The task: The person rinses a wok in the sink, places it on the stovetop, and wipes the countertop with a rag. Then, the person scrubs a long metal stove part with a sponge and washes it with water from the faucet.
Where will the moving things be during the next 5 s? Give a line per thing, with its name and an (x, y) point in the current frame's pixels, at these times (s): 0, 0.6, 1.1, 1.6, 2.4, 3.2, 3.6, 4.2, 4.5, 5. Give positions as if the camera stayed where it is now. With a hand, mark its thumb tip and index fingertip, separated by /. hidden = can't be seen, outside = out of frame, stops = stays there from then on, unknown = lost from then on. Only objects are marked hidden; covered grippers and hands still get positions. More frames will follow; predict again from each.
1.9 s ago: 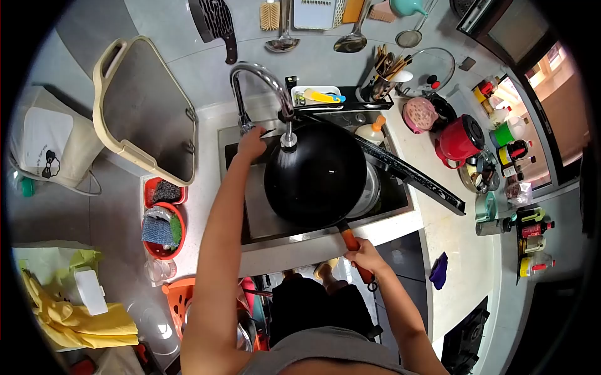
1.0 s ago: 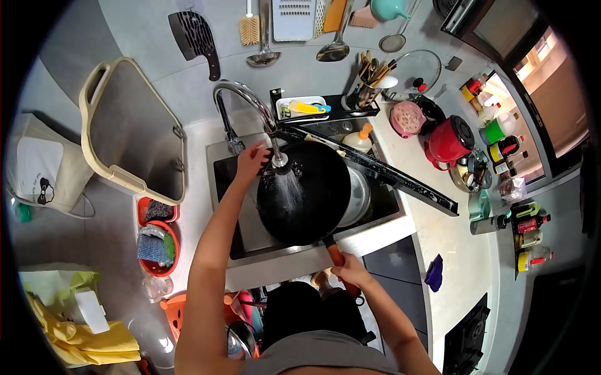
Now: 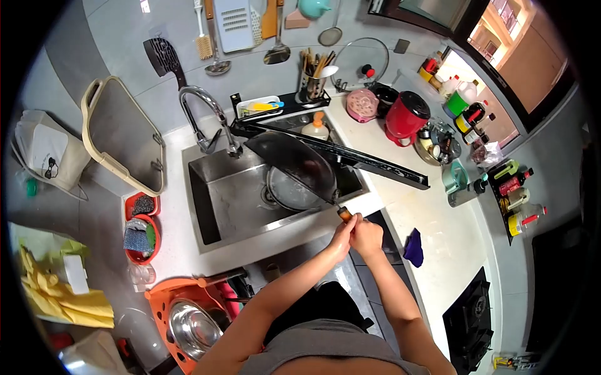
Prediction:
black wok with orange handle: (293, 167) (324, 175) (443, 237) (487, 332) (490, 353) stops
purple rag: (413, 247) (413, 247) (413, 247) (413, 247) (413, 247) (413, 247) (413, 247) (414, 241) (431, 243) (477, 260)
left hand: (353, 216)/(360, 216) (374, 239)/(377, 237) (433, 308)/(430, 304) (464, 368)/(463, 365) outside (456, 313)/(458, 313) (455, 302)/(458, 300) (425, 254)/(430, 240) (434, 249)/(441, 240) (476, 260)/(482, 261)
right hand: (352, 226)/(357, 223) (375, 248)/(381, 245) (422, 311)/(422, 304) (461, 366)/(462, 364) outside (473, 306)/(476, 307) (467, 302)/(468, 305) (451, 286)/(457, 280) (452, 286)/(458, 281) (459, 311)/(465, 307)

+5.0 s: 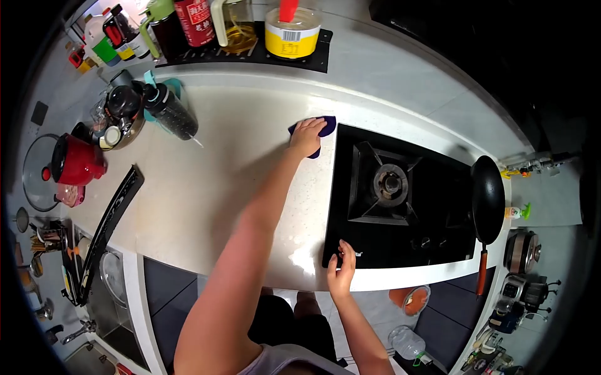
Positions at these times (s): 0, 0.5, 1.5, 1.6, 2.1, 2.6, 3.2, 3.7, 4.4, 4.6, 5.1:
purple rag: (315, 132) (208, 209) (128, 240) (133, 246) (139, 321) (147, 344) (151, 366) (115, 343) (100, 323) (109, 323) (142, 322)
left hand: (313, 135)/(326, 124) (198, 212)/(207, 213) (133, 243)/(120, 234) (135, 254)/(124, 245) (134, 321)/(125, 320) (148, 356)/(136, 352) (141, 364)/(139, 373) (107, 339)/(105, 347) (96, 329)/(90, 326) (107, 336)/(99, 331) (119, 332)/(114, 327)
right hand: (336, 257)/(341, 243) (293, 238)/(295, 223) (208, 263)/(202, 254) (196, 271)/(188, 263) (173, 309)/(163, 306) (153, 339)/(145, 337) (141, 350)/(135, 348) (120, 332)/(116, 329) (110, 318)/(105, 314) (106, 304)/(106, 300) (96, 259)/(98, 262)

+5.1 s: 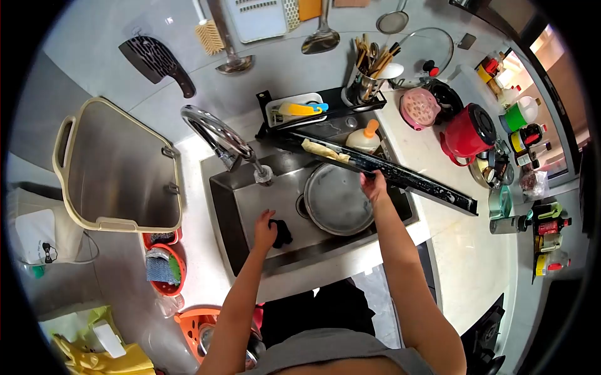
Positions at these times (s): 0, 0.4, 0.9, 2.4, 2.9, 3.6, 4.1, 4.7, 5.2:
long black metal grease tray: (377, 171) (368, 199) (389, 212) (387, 217) (386, 220) (391, 219) (399, 220) (404, 223) (406, 224)
pale yellow sponge cloth: (325, 151) (325, 151) (343, 191) (356, 210) (329, 197) (404, 216) (379, 206) (436, 231) (445, 237)
left hand: (272, 222)/(273, 210) (319, 210)/(318, 203) (349, 202)/(349, 198) (362, 210)/(362, 209) (345, 204)/(344, 202) (410, 224)/(414, 222) (388, 217)/(394, 213) (442, 240)/(439, 242) (447, 241)/(449, 241)
right hand: (373, 170)/(366, 171) (377, 207)/(374, 204) (388, 213)/(385, 212) (390, 228)/(392, 225) (391, 229)/(394, 229) (416, 233)/(418, 230) (427, 236)/(430, 234) (439, 248)/(441, 247) (440, 247)/(442, 247)

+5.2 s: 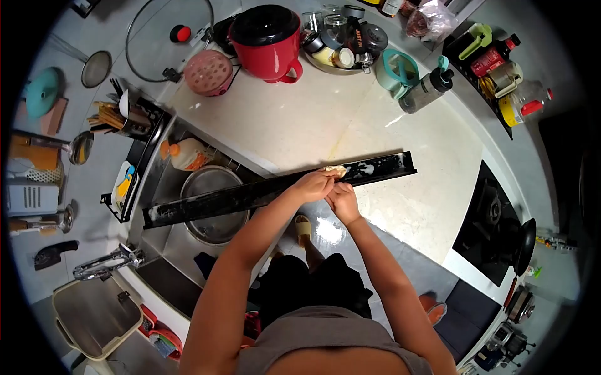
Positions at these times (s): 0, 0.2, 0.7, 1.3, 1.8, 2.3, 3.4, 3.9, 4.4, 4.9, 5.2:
long black metal grease tray: (280, 189) (278, 189) (285, 187) (293, 183) (303, 180) (305, 179) (302, 180) (301, 180) (308, 180) stops
pale yellow sponge cloth: (333, 172) (276, 184) (327, 174) (393, 163) (383, 165) (346, 172) (387, 162) (372, 167) (372, 168) (374, 167) (375, 174)
left hand: (331, 180)/(339, 175) (272, 194)/(281, 181) (328, 183)/(335, 177) (390, 173)/(398, 168) (377, 179)/(383, 175) (338, 186)/(346, 183) (382, 176)/(388, 171) (365, 181)/(372, 175) (355, 183)/(363, 177) (357, 181)/(365, 178) (380, 169)/(382, 165)
right hand: (324, 195)/(327, 193) (323, 196)/(327, 195) (369, 180)/(378, 169) (397, 173)/(410, 174) (396, 174)/(411, 177) (399, 174)/(410, 176) (412, 170)/(408, 167) stops

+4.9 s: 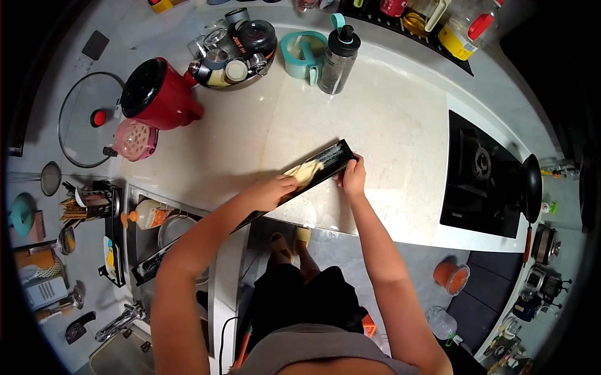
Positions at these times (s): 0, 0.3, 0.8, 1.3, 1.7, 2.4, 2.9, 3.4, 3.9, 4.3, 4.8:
long black metal grease tray: (242, 208) (241, 208) (245, 205) (245, 207) (240, 212) (237, 217) (234, 218) (223, 225) (277, 208) (288, 203) (289, 204)
pale yellow sponge cloth: (303, 172) (303, 182) (336, 152) (299, 178) (258, 203) (246, 206) (282, 183) (218, 229) (297, 202) (241, 222) (288, 202)
left hand: (288, 194)/(297, 188) (308, 173)/(309, 169) (327, 167)/(335, 158) (296, 186)/(301, 180) (256, 214)/(264, 211) (244, 215)/(251, 208) (280, 194)/(287, 186) (222, 242)/(224, 235) (302, 216)/(304, 211) (246, 245)/(249, 229) (291, 228)/(291, 211)
right hand: (353, 158)/(349, 155) (352, 158)/(349, 155) (352, 158)/(349, 155) (353, 158)/(349, 155) (354, 158)/(350, 155) (355, 158)/(351, 155) (355, 158)/(351, 155) (315, 179)/(320, 178) (346, 188)/(368, 182) (354, 184)/(375, 180) (354, 184)/(376, 182)

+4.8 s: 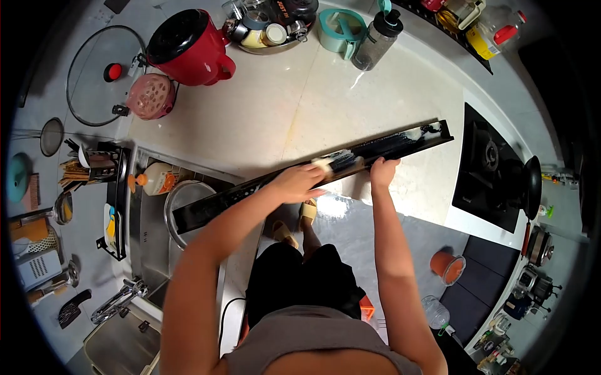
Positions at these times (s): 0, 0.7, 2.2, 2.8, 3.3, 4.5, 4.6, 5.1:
long black metal grease tray: (315, 172) (312, 174) (325, 170) (318, 176) (311, 179) (277, 186) stops
pale yellow sponge cloth: (321, 167) (329, 166) (302, 175) (299, 181) (292, 180) (207, 202) (210, 200) (202, 199)
left hand: (322, 193)/(322, 176) (331, 194)/(331, 174) (302, 205)/(303, 188) (292, 199)/(301, 186) (292, 208)/(296, 189) (198, 205)/(205, 204) (197, 205)/(205, 203) (195, 202)/(203, 199)
right hand: (381, 157)/(401, 158) (382, 156)/(399, 157) (402, 158)/(408, 160) (313, 193)/(319, 190) (312, 193)/(316, 188) (224, 202)/(214, 202) (227, 200)/(219, 201) (217, 196)/(207, 201)

